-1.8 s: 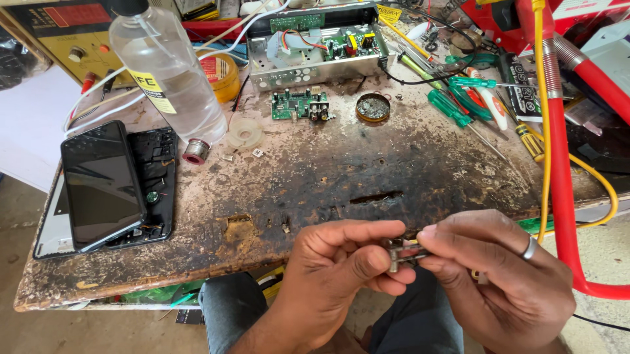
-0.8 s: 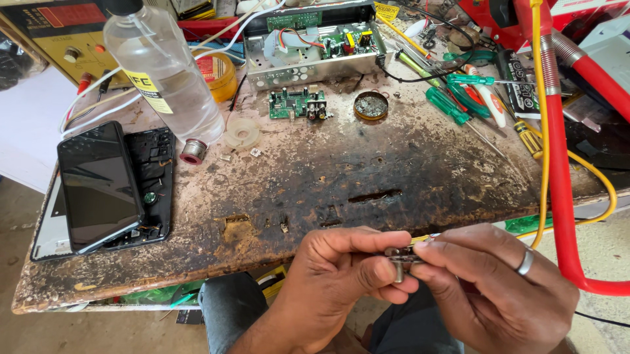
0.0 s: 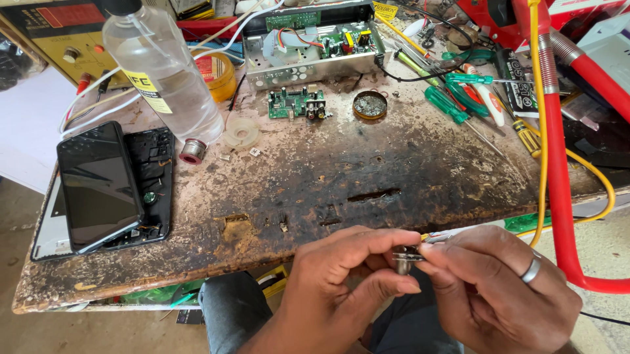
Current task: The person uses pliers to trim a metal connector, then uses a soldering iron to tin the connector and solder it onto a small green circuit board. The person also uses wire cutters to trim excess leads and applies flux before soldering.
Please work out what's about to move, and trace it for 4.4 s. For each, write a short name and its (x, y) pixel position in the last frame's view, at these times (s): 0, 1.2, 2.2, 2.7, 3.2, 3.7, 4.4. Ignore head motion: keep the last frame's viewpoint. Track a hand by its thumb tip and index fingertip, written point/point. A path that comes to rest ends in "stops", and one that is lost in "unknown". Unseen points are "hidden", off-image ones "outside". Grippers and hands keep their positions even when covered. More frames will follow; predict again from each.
small metal connector: (404, 260) (408, 259) (381, 226) (395, 240) (326, 170) (340, 170) (436, 181)
metal tweezers: (415, 257) (418, 255) (435, 234) (418, 240) (405, 184) (394, 135) (406, 135)
left hand: (409, 283)/(411, 241) (410, 285)/(414, 241) (377, 243)/(390, 215) (384, 249)/(405, 221) (319, 174)/(333, 153) (331, 177)/(337, 161) (427, 196)/(427, 177)
right hand: (423, 248)/(435, 241) (428, 249)/(440, 239) (425, 239)/(434, 215) (427, 247)/(430, 224) (407, 188)/(400, 161) (434, 166)/(431, 144) (617, 308)/(610, 303)

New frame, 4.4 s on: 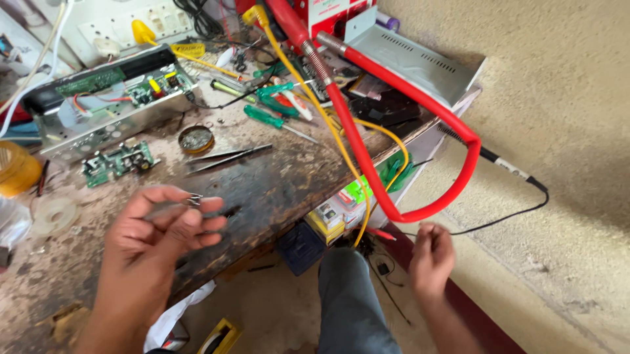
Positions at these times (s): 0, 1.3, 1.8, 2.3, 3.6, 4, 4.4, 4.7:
small metal connector: (195, 201) (182, 214) outside (28, 134) (57, 247) (63, 247) (52, 248) (42, 254)
rusty combination pliers: hidden (413, 292) (148, 275) (134, 235) (192, 227) (198, 229) (234, 233) (218, 239)
left hand: (189, 217)/(186, 200) (183, 230)/(185, 206) outside (38, 158)/(44, 135) (51, 266)/(41, 229) (55, 271)/(49, 229) (47, 267)/(41, 229) (41, 269)/(26, 234)
right hand: (424, 228)/(420, 226) (438, 288)/(437, 287) (249, 302)/(234, 284) (171, 269)/(181, 199) (214, 241)/(176, 189) (215, 245)/(183, 194) (235, 266)/(223, 220) (223, 266)/(201, 218)

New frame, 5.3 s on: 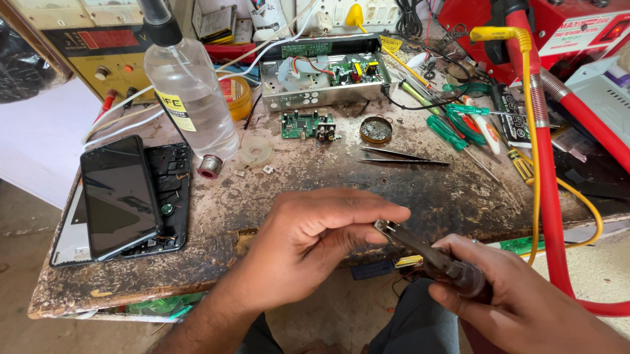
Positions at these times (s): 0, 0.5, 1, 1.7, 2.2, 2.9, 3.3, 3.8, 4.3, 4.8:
small metal connector: (383, 226) (381, 226) (375, 215) (364, 215) (366, 215) (370, 229) (360, 216) (365, 217) (368, 228) (376, 237)
rusty combination pliers: (445, 265) (433, 262) (420, 261) (429, 256) (431, 255) (433, 266) (427, 251) (450, 218) (451, 226) (458, 233)
left hand: (352, 234)/(395, 210) (351, 227)/(392, 211) (346, 225)/(385, 204) (358, 226)/(371, 200) (359, 225)/(376, 200) (340, 232)/(378, 214) (349, 224)/(367, 201) (354, 229)/(361, 201) (354, 239)/(364, 211) (363, 248)/(376, 222)
right hand: (434, 296)/(435, 271) (400, 299)/(430, 290) (396, 312)/(420, 300) (415, 291)/(418, 272) (415, 288)/(426, 274) (406, 309)/(423, 285) (412, 280)/(411, 242) (484, 239)/(475, 175) (484, 234)/(483, 180) (485, 229)/(494, 191)

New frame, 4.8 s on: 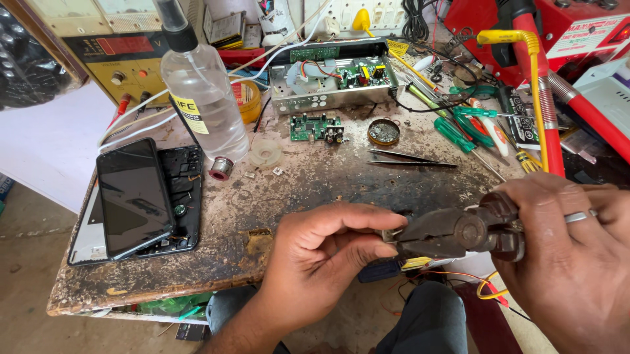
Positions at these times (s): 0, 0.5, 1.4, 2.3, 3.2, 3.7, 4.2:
small metal connector: (390, 235) (397, 257) (376, 240) (386, 254) (380, 270) (362, 242) (373, 234)
rusty combination pliers: (470, 232) (479, 249) (450, 227) (471, 235) (458, 256) (476, 223) (479, 232)
left hand: (377, 246)/(390, 220) (387, 262)/(403, 242) (370, 251)/(376, 227) (387, 266)/(386, 240) (377, 276)/(383, 253) (361, 258)/(363, 229) (364, 247)/(363, 231)
right hand: (496, 228)/(506, 191) (465, 219)/(520, 192) (469, 214)/(488, 175) (486, 205)/(516, 181) (447, 223)/(495, 217) (502, 234)/(501, 165) (502, 242)/(504, 173)

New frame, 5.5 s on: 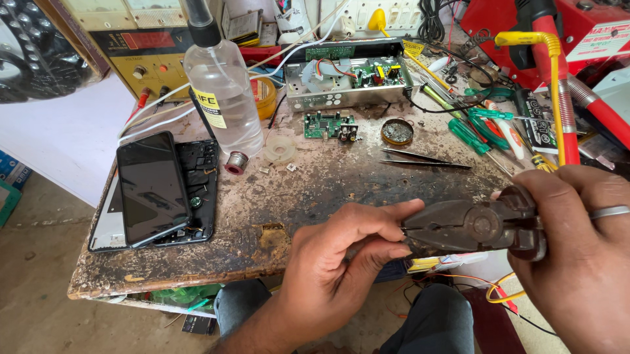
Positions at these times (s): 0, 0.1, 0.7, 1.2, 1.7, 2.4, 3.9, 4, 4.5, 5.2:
small metal connector: (405, 236) (406, 236) (404, 227) (402, 231) (396, 228) (388, 210) (384, 230) (384, 232) (378, 215) (392, 232)
rusty combination pliers: (482, 225) (483, 225) (517, 268) (482, 283) (494, 270) (455, 196) (464, 218) (464, 218) (457, 204) (474, 215)
left hand: (395, 245)/(397, 236) (395, 244)/(400, 238) (397, 237)/(391, 195) (393, 240)/(390, 196) (389, 232)/(396, 208) (375, 223)/(382, 197) (362, 229)/(385, 214) (365, 231)/(384, 216) (366, 219)/(376, 201) (372, 233)/(390, 216)
right hand: (519, 222)/(523, 173) (520, 222)/(521, 168) (427, 264)/(436, 224) (410, 258)/(425, 230) (418, 246)/(429, 217) (485, 219)/(474, 159) (462, 211)/(508, 183) (460, 207)/(508, 185) (486, 202)/(504, 163) (492, 194)/(518, 167)

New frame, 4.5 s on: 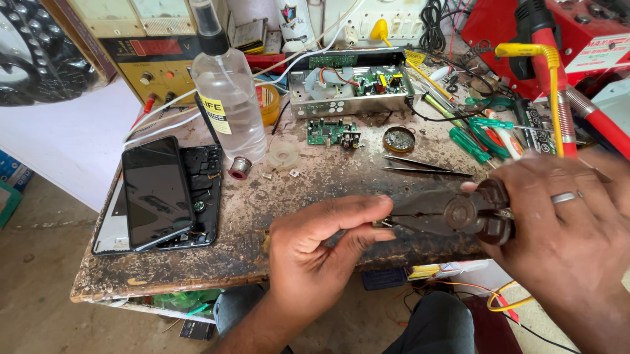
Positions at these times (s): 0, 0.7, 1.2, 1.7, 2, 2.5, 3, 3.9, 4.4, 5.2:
small metal connector: (382, 222) (397, 239) (394, 246) (387, 250) (377, 246) (386, 245) (400, 262) (360, 223) (362, 223) (370, 230)
rusty combination pliers: (459, 212) (476, 223) (472, 233) (458, 237) (447, 223) (461, 228) (476, 243) (472, 213) (467, 212) (461, 216)
left hand: (370, 225)/(380, 208) (376, 239)/(394, 223) (372, 242)/(393, 228) (360, 247)/(383, 235) (354, 248)/(375, 227) (375, 246)/(381, 225) (375, 263)/(381, 253) (358, 235)/(361, 205) (351, 226)/(370, 197) (358, 232)/(379, 203)
right hand: (488, 211)/(505, 173) (493, 203)/(519, 177) (480, 216)/(518, 189) (452, 224)/(491, 216) (477, 227)/(478, 180) (478, 222)/(486, 175) (459, 223)/(501, 208) (498, 217)/(509, 163) (497, 221)/(496, 167) (491, 225)/(494, 176)

